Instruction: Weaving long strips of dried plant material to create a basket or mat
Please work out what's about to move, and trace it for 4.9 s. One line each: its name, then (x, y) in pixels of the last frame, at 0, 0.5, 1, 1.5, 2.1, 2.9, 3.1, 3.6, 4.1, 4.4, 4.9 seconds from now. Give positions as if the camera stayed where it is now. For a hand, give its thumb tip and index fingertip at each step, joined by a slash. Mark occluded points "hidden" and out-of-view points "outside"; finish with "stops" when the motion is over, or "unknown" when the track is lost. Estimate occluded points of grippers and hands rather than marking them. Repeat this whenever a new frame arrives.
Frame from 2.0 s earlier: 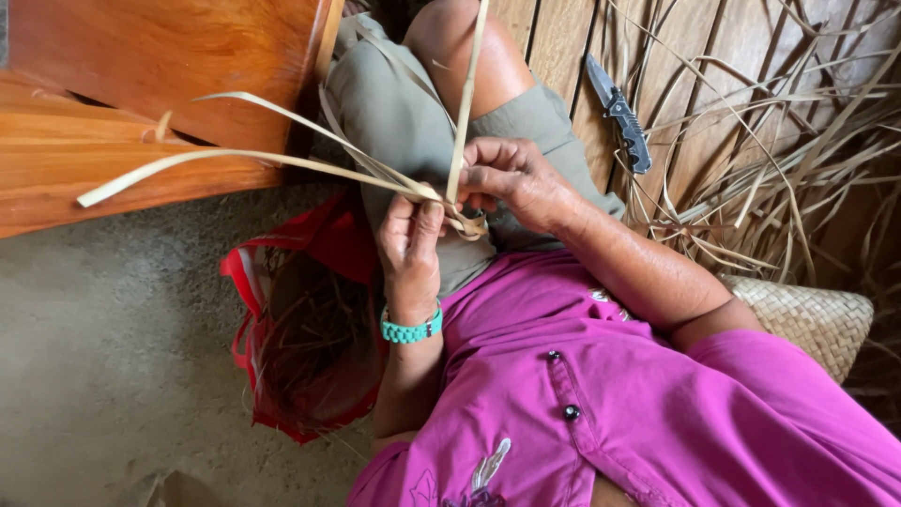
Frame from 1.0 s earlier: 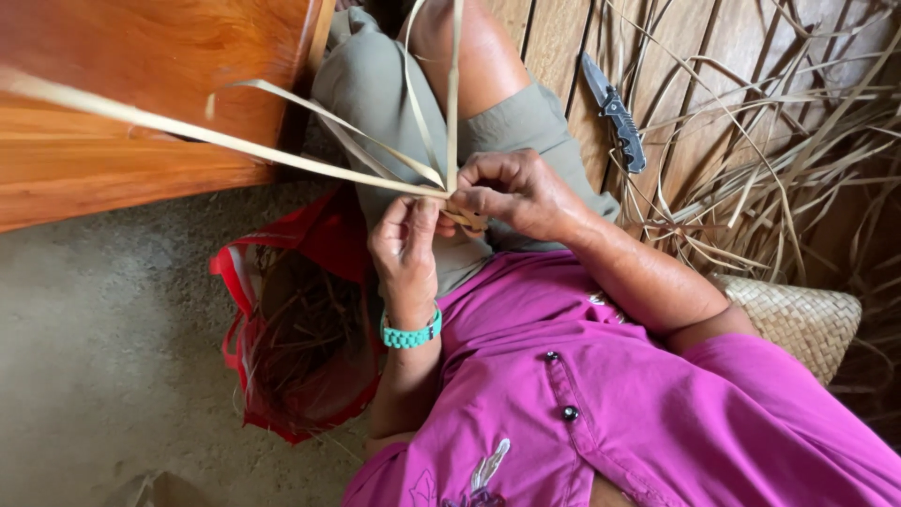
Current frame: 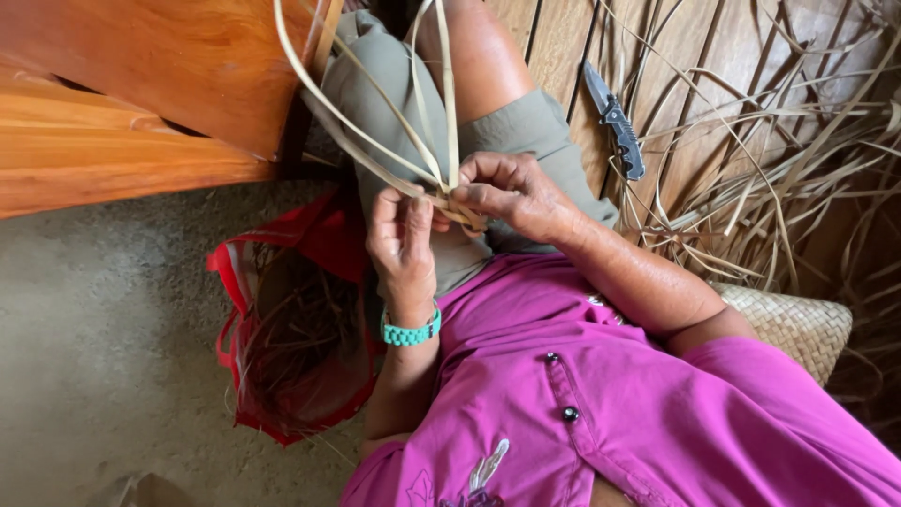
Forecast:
left hand: (424, 197)/(427, 187) (450, 209)/(451, 204) (449, 208)/(450, 206) (447, 218)/(442, 203) (456, 215)/(439, 190) (456, 207)/(444, 192) (462, 209)/(452, 198) (464, 203)/(461, 197) (462, 206)/(460, 193) (465, 206)/(460, 196) (457, 204)/(456, 200)
right hand: (457, 197)/(458, 201) (461, 194)/(460, 198) (479, 209)/(470, 211) (476, 233)/(471, 228) (471, 214)/(467, 216) (464, 201)/(462, 207) (464, 205)/(464, 209) (463, 205)/(463, 206) (469, 197)/(471, 202) (468, 200)/(470, 204) (473, 194)/(466, 196)

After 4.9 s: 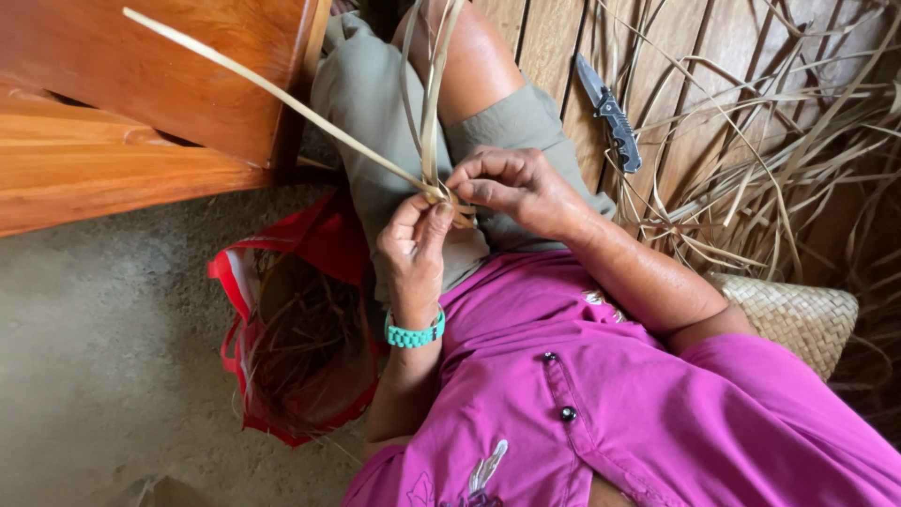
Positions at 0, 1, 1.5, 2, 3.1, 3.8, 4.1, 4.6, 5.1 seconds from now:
left hand: (448, 205)/(447, 200) (443, 203)/(438, 200) (441, 203)/(440, 197) (444, 205)/(443, 201) (443, 211)/(440, 210) (431, 200)/(431, 195) (422, 194)/(422, 190) (436, 204)/(429, 191) (441, 211)/(432, 198)
right hand: (462, 195)/(456, 196) (454, 185)/(448, 198) (457, 186)/(457, 205) (456, 196)/(457, 199) (449, 200)/(451, 203) (436, 211)/(441, 207) (445, 195)/(448, 198) (452, 213)/(448, 207) (451, 214)/(450, 212)

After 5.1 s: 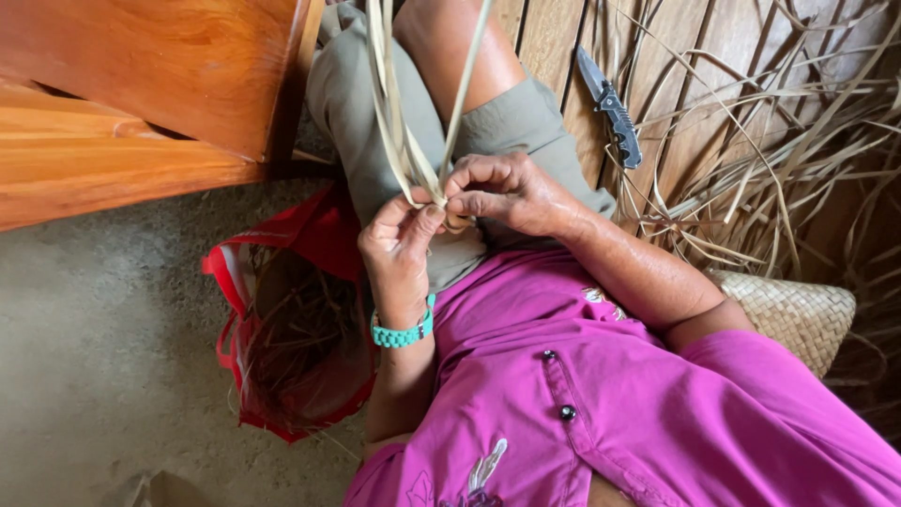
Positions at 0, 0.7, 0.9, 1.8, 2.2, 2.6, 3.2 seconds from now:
left hand: (441, 207)/(431, 193) (458, 212)/(453, 211) (447, 204)/(452, 210) (438, 209)/(442, 211) (438, 206)/(441, 205) (438, 209)/(442, 210) (440, 210)/(442, 200)
right hand: (451, 209)/(449, 207) (462, 192)/(460, 193) (462, 192)/(456, 185) (453, 222)/(459, 220) (453, 202)/(455, 207) (457, 203)/(456, 205) (457, 192)/(461, 198)

